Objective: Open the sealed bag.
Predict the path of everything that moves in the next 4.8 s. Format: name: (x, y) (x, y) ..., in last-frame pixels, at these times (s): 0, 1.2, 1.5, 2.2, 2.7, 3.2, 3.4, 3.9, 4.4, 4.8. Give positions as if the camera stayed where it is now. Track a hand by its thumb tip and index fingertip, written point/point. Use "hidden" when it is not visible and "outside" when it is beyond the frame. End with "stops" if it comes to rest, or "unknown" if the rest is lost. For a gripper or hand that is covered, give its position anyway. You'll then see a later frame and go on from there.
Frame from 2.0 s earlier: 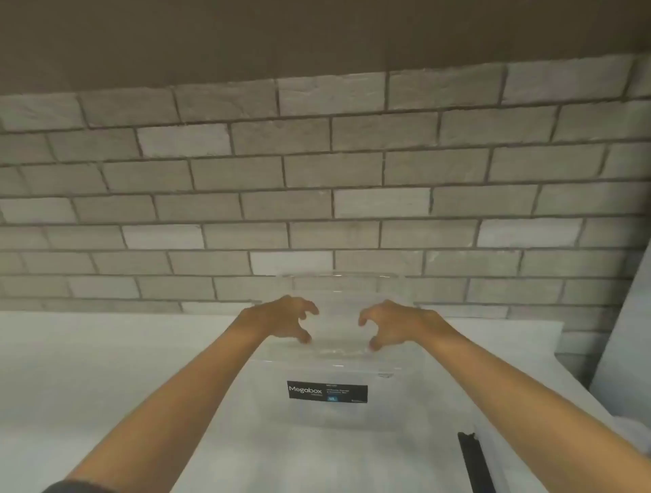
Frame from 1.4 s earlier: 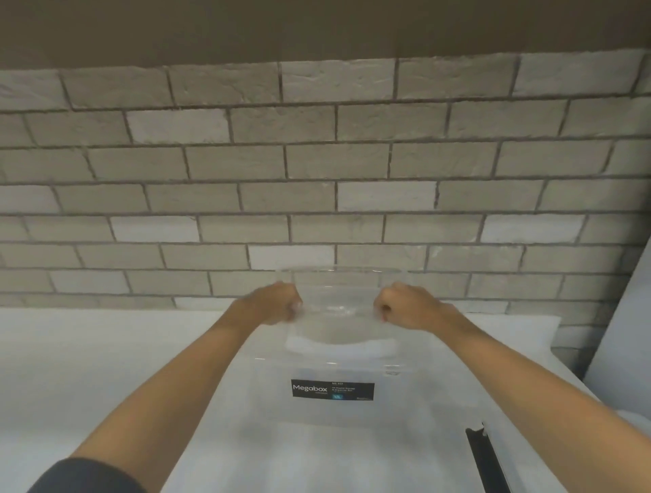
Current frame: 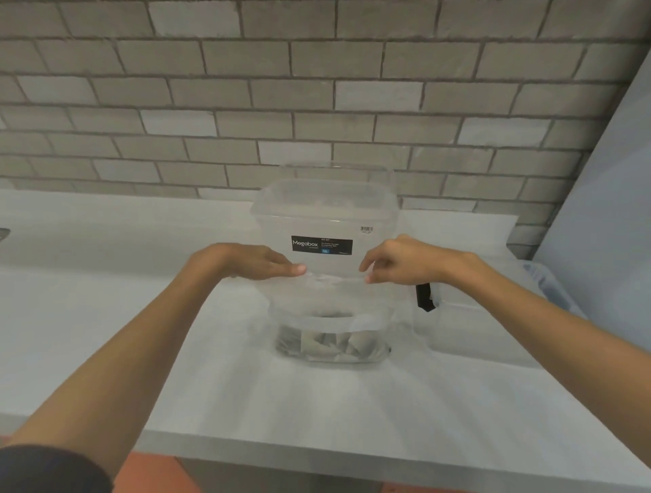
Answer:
clear zip bag of white blocks: (331, 317) (313, 314) (312, 319) (312, 315) (319, 316) (322, 317) (322, 316) (332, 313) (324, 314) (326, 319)
left hand: (311, 267)/(298, 271) (320, 247)/(316, 239) (324, 254)/(322, 237) (324, 249)/(319, 245) (338, 248)/(340, 268) (339, 255)/(338, 264) (338, 258)/(344, 264) (329, 292)/(329, 309) (313, 250)/(316, 243) (275, 282)/(304, 229)
right hand: (365, 277)/(361, 273) (344, 242)/(346, 257) (344, 247)/(344, 264) (343, 252)/(341, 261) (344, 257)/(345, 266) (332, 265)/(337, 263) (345, 256)/(343, 264) (373, 226)/(372, 235) (354, 234)/(345, 238) (403, 277)/(358, 252)

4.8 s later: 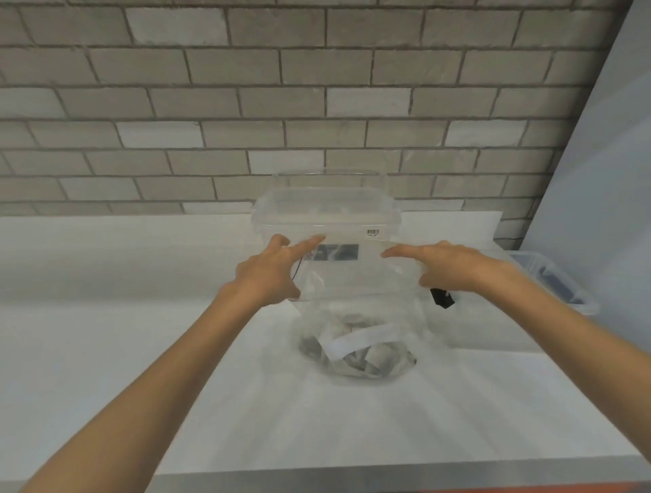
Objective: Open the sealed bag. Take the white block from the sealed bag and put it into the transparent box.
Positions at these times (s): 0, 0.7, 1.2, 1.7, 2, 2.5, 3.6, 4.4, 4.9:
clear zip bag of white blocks: (356, 325) (359, 337) (362, 337) (357, 346) (352, 337) (350, 336) (339, 346) stops
small white block: hidden hidden hidden hidden hidden hidden hidden (342, 298) (345, 281)
left hand: (295, 292)/(321, 234) (330, 294)/(342, 301) (324, 338)/(326, 317) (326, 357)/(326, 323) (332, 353)/(325, 319) (330, 343)/(326, 310) (319, 356)/(316, 325) (314, 301)/(319, 297) (334, 277)/(333, 277)
right hand: (427, 275)/(378, 254) (375, 346)/(366, 317) (386, 325)/(385, 299) (391, 355)/(383, 315) (400, 329)/(375, 295) (390, 330)/(366, 313) (367, 347)/(348, 318) (351, 288)/(351, 287) (346, 301)/(347, 293)

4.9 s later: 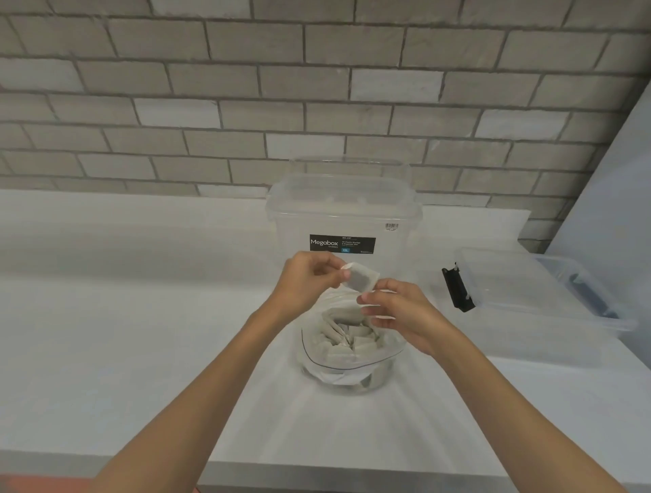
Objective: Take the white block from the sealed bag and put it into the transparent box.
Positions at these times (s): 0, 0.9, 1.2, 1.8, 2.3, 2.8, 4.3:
small white block: (360, 278) (346, 284) (341, 291) (448, 279) (546, 250) (509, 251) (475, 289)
small white block: hidden (371, 320) (384, 302) (470, 243) (558, 214) (553, 237) (500, 290)
left hand: (349, 273)/(348, 272) (352, 264)/(353, 265) (335, 269)/(349, 275) (455, 257)/(451, 262) (540, 232)/(533, 233) (523, 232)/(515, 239) (472, 265)/(484, 270)
right hand: (360, 298)/(361, 290) (376, 315)/(378, 307) (398, 295)/(395, 298) (473, 229)/(465, 228) (561, 209)/(555, 210) (548, 229)/(542, 231) (497, 279)/(499, 284)

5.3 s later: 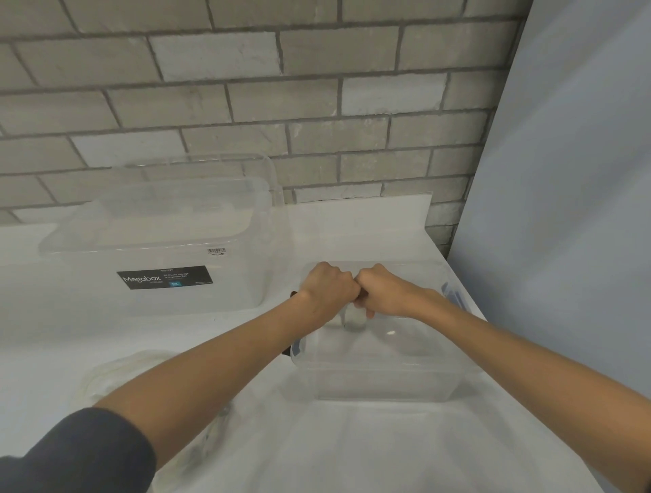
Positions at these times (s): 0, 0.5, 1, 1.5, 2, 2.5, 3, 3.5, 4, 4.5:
small white block: hidden hidden hidden hidden hidden hidden hidden hidden (94, 370) (72, 380)
left hand: (331, 283)/(344, 287) (333, 293)/(337, 289) (331, 290)/(346, 289) (327, 257)/(331, 251) (315, 262)/(315, 258) (276, 271)/(277, 264) (103, 361)/(110, 365) (56, 394)/(68, 398) (43, 347)/(65, 341) (37, 362)/(56, 349)
right hand: (366, 297)/(362, 307) (366, 297)/(366, 305) (362, 298)/(363, 305) (359, 295)/(353, 301) (362, 292)/(353, 288) (313, 257)/(318, 259) (147, 354)/(146, 370) (153, 386)/(147, 387) (113, 388)/(106, 386) (88, 382)/(64, 383)

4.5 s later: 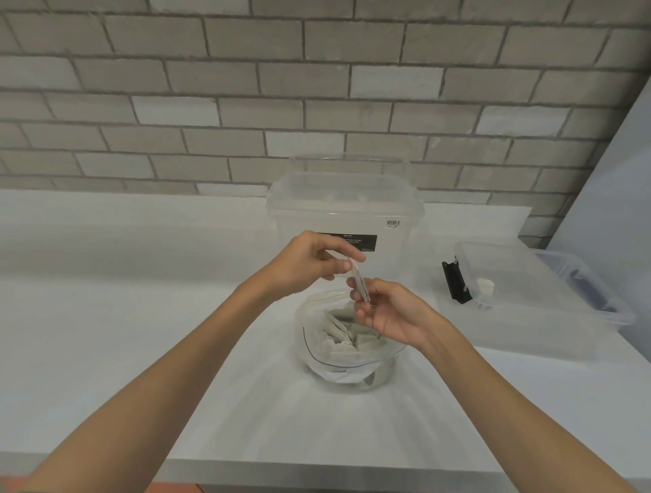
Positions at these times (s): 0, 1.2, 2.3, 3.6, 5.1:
small white block: (360, 283) (354, 279) (520, 271) (507, 291) hidden
small white block: hidden (392, 266) (573, 259) (528, 297) hidden
left hand: (351, 265)/(362, 259) (351, 258)/(367, 260) (534, 256)/(533, 247) (503, 258)/(504, 260) (409, 247)/(407, 253)
right hand: (356, 290)/(346, 286) (402, 269)/(401, 266) (579, 243)/(571, 246) (544, 276)/(530, 279) (451, 238)/(451, 245)

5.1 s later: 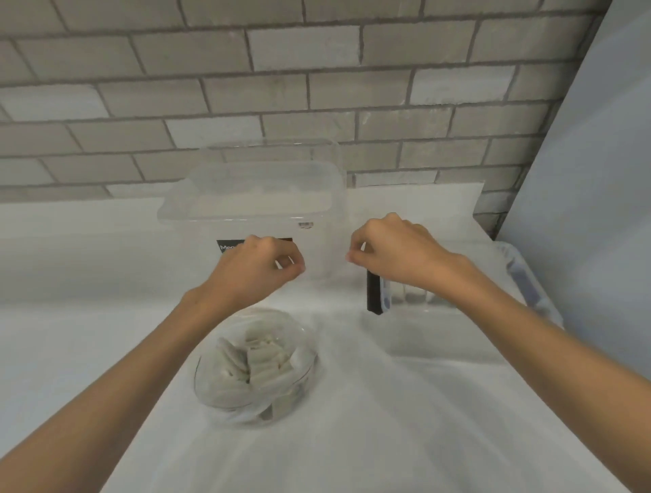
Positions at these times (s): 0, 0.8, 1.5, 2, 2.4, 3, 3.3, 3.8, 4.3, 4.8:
small white block: hidden hidden (340, 270) (481, 269) (480, 292) (480, 294) (476, 289) stops
small white block: hidden hidden hidden hidden hidden hidden hidden hidden (224, 354) (239, 329)
left hand: (302, 262)/(302, 267) (216, 329)/(226, 334) (327, 279)/(328, 278) (478, 266)/(478, 262) (481, 288)/(483, 288) (489, 271)/(498, 255) (466, 233)/(472, 228) (276, 290)/(280, 292) (204, 338)/(208, 345) (198, 328)/(206, 330)
right hand: (347, 248)/(353, 255) (267, 319)/(261, 311) (336, 252)/(328, 251) (510, 247)/(502, 242) (540, 267)/(528, 264) (536, 263)/(522, 259) (502, 238)/(491, 234) (291, 286)/(281, 287) (218, 352)/(232, 347) (254, 318)/(247, 322)

